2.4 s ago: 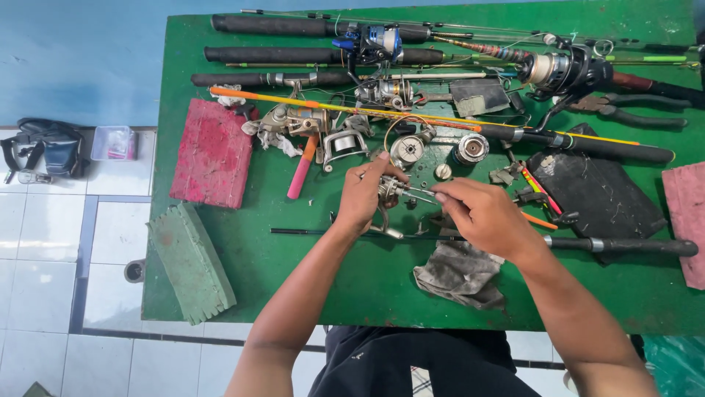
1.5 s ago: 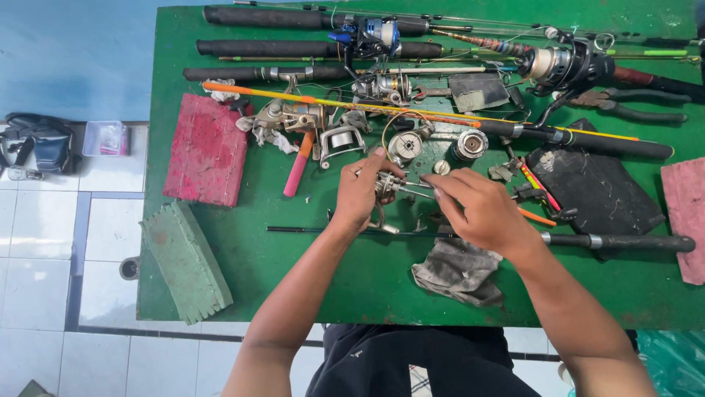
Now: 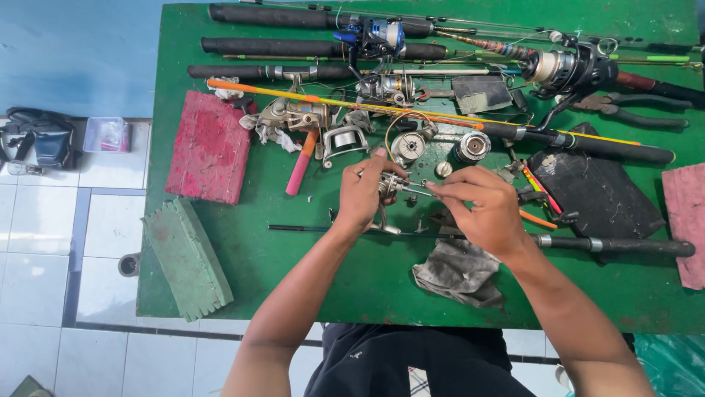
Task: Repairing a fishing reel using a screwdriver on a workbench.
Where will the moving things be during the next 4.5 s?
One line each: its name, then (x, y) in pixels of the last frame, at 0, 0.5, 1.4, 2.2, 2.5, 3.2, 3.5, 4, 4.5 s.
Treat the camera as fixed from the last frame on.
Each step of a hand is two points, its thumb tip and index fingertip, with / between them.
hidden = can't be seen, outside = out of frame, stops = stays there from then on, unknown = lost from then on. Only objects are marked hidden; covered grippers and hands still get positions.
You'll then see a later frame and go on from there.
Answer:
silver fishing reel body: (388, 185) (389, 184) (391, 190) (391, 187) (388, 186) (404, 198) stops
small screwdriver: (434, 189) (438, 190) (435, 191) (434, 190) (464, 188) (455, 197) (459, 217) (458, 224) (458, 225)
left hand: (382, 153)/(401, 172) (383, 152)/(403, 172) (385, 154)/(404, 175) (386, 153)/(404, 174) (384, 151)/(403, 172) (401, 165)/(419, 184) stops
right hand: (439, 185)/(431, 188) (438, 189)/(431, 184) (441, 188)/(433, 193) (441, 186)/(433, 187) (442, 181)/(445, 160) (429, 199)/(430, 196) (431, 192)/(430, 198) stops

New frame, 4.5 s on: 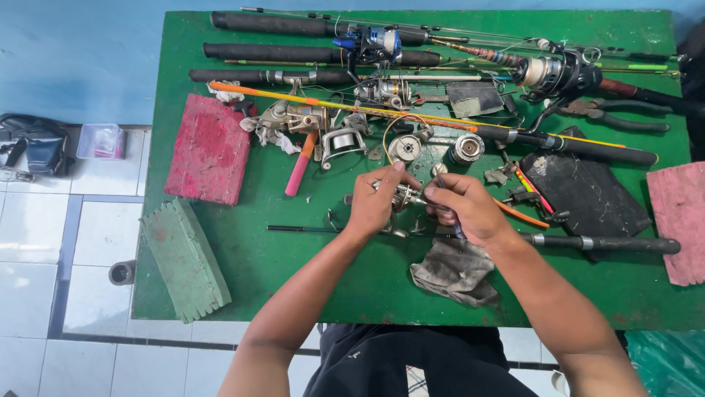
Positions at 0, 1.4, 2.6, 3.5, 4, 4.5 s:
silver fishing reel body: (402, 196) (375, 176) (408, 181) (411, 189) (406, 185) (393, 174)
small screwdriver: (455, 224) (436, 188) (474, 199) (477, 202) (483, 196) (455, 186)
left hand: (401, 165)/(416, 183) (356, 142)/(389, 155) (405, 179)/(417, 163) (426, 193)/(424, 175) (421, 188)/(419, 173) (381, 165)/(401, 157)
right hand: (428, 192)/(428, 198) (433, 187)/(436, 182) (433, 194)/(440, 171) (438, 195)/(452, 189) (456, 189)/(464, 185) (439, 178)/(444, 155)

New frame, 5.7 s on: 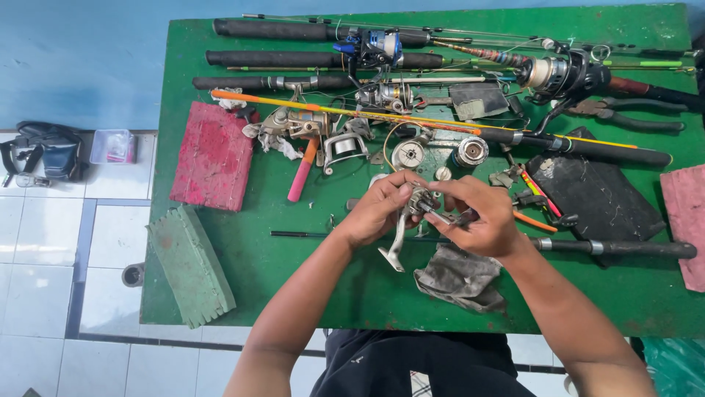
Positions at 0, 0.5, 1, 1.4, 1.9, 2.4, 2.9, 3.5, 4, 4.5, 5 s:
silver fishing reel body: (414, 203) (410, 196) (364, 173) (370, 174) (376, 174) (384, 175) (377, 183) (382, 193) (376, 185) stops
small screwdriver: (463, 217) (477, 214) (444, 186) (447, 186) (451, 187) (445, 166) (438, 178) (421, 204) (416, 203) (412, 207) (410, 207)
left hand: (408, 187)/(425, 188) (399, 178)/(422, 180) (341, 155)/(379, 156) (347, 161)/(382, 158) (359, 175)/(376, 156) (367, 164)/(396, 156) (358, 148)/(393, 166) (383, 156)/(398, 178) (371, 151)/(384, 171) (370, 153)/(381, 175) (368, 152)/(378, 175)
right hand: (425, 212)/(430, 185) (441, 207)/(445, 185) (437, 187)/(439, 177) (439, 190)/(439, 181) (442, 189)/(441, 169) (451, 178)/(442, 151) (447, 186)/(432, 169) (434, 207)/(408, 193) (427, 207)/(406, 191) (422, 209)/(400, 194) (421, 212)/(400, 196)

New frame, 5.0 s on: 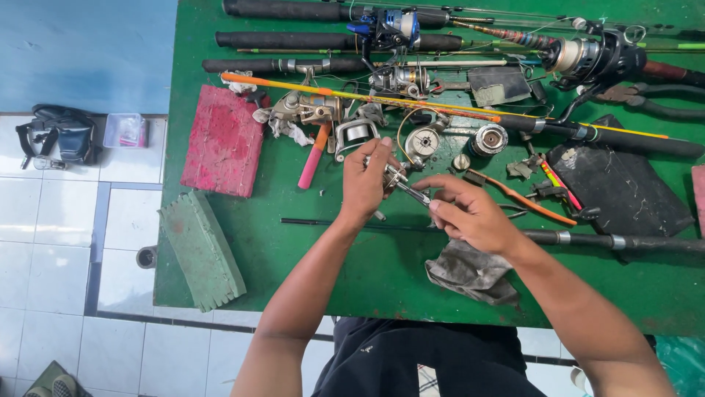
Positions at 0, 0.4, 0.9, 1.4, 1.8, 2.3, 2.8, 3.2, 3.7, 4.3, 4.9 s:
small screwdriver: (425, 198) (419, 202) (422, 198) (430, 191) (437, 188) (434, 188) (438, 190) (442, 189) (444, 183) (449, 180) (454, 185)
left hand: (382, 139)/(393, 163) (381, 144)/(393, 166) (387, 148)/(397, 169) (387, 140)/(403, 165) (381, 140)/(395, 162) (380, 140)/(398, 162) (382, 142)/(399, 163) (380, 141)/(397, 166) (380, 138)/(401, 160) (405, 145)/(408, 156) (403, 145)/(411, 158)
right hand: (436, 204)/(415, 187) (429, 206)/(412, 196) (423, 201)/(413, 195) (429, 197)/(420, 183) (452, 197)/(436, 182) (442, 191)/(427, 182) (453, 189)/(438, 191) (442, 189)/(435, 181) (444, 182)/(442, 176) (457, 178)/(447, 172) (456, 179)/(450, 177)

